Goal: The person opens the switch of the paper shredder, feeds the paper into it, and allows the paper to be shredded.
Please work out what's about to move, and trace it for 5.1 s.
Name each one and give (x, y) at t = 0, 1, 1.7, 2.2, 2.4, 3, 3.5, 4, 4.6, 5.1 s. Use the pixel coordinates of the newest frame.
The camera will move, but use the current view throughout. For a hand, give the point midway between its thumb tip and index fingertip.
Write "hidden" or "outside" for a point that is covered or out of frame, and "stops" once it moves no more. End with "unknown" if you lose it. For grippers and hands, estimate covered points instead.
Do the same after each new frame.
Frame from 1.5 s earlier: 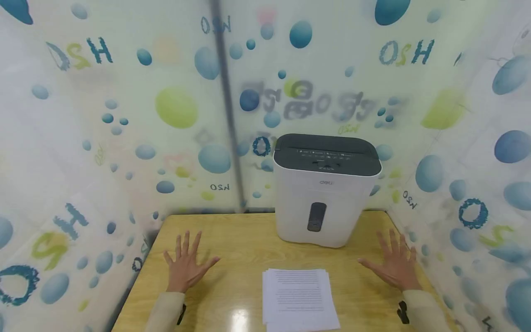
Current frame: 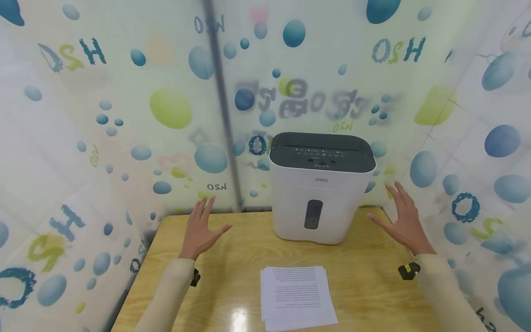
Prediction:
left hand: (218, 212) (262, 173) (293, 161) (309, 162) (313, 165) (320, 171) stops
right hand: (374, 201) (359, 174) stops

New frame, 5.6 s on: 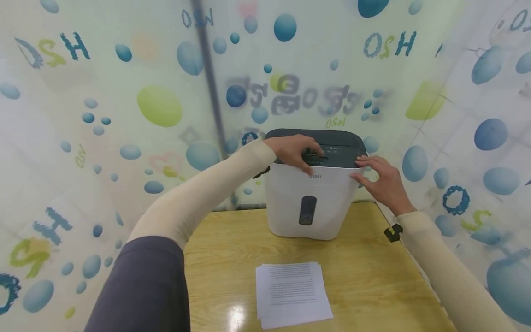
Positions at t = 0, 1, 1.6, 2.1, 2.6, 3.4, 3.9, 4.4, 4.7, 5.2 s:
left hand: (314, 165) (269, 138) (229, 173) (233, 204) (242, 231) (264, 266) (274, 287) (276, 299) stops
right hand: (350, 170) (353, 167) (361, 177) (351, 203) (336, 227) (310, 264) (301, 281) (298, 288) (298, 288) (301, 281)

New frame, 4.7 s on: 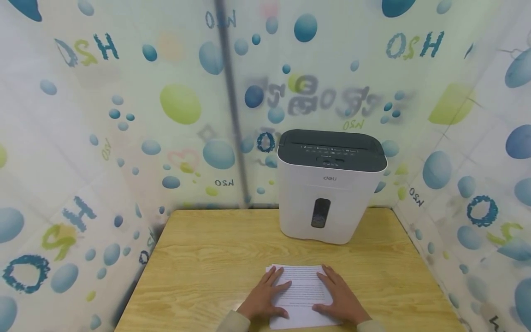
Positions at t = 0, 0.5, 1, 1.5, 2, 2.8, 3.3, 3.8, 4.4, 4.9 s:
printed white paper sheet: (303, 295) (303, 296) (303, 291) (300, 293) (301, 287) (305, 266) (307, 246) (309, 226) (316, 202) (322, 181)
left hand: (286, 300) (286, 300) (280, 291) (271, 276) (269, 274) (271, 253) (272, 233) (271, 214) (279, 187) (282, 163)
right hand: (309, 290) (312, 283) (318, 274) (321, 277) (324, 274) (329, 252) (332, 235) (337, 219) (347, 195) (355, 175)

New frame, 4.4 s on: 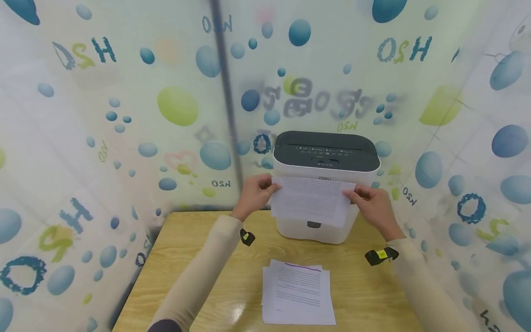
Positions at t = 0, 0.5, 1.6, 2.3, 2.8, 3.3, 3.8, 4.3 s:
printed white paper sheet: (311, 201) (317, 180) (329, 130) (331, 120) (331, 126) (329, 128) (328, 131) (328, 133)
left hand: (275, 187) (278, 164) (290, 116) (296, 107) (298, 113) (296, 118) (293, 124) (294, 128)
right hand: (342, 195) (349, 174) (364, 120) (360, 109) (359, 116) (357, 122) (355, 129) (355, 132)

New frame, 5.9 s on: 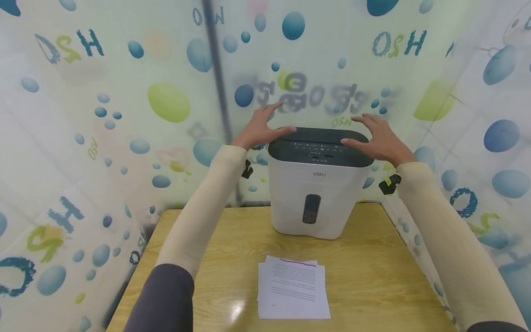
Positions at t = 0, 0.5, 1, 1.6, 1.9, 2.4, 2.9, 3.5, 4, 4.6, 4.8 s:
right hand: (344, 129) (354, 140) (361, 162) (359, 198) (349, 214) (331, 237) (312, 262) (301, 282) (300, 283) (303, 277) (307, 272)

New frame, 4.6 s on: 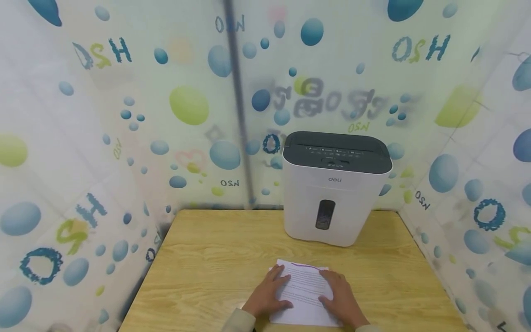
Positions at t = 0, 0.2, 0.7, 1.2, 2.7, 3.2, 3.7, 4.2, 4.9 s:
printed paper sheet with purple top line: (304, 292) (304, 293) (304, 292) (303, 292) (312, 263) (319, 241) (325, 227) (331, 212) (344, 182)
left hand: (287, 291) (287, 290) (280, 275) (276, 267) (282, 243) (289, 222) (293, 208) (296, 194) (311, 161)
right hand: (315, 283) (320, 279) (324, 277) (324, 277) (339, 250) (347, 231) (355, 217) (365, 201) (384, 173)

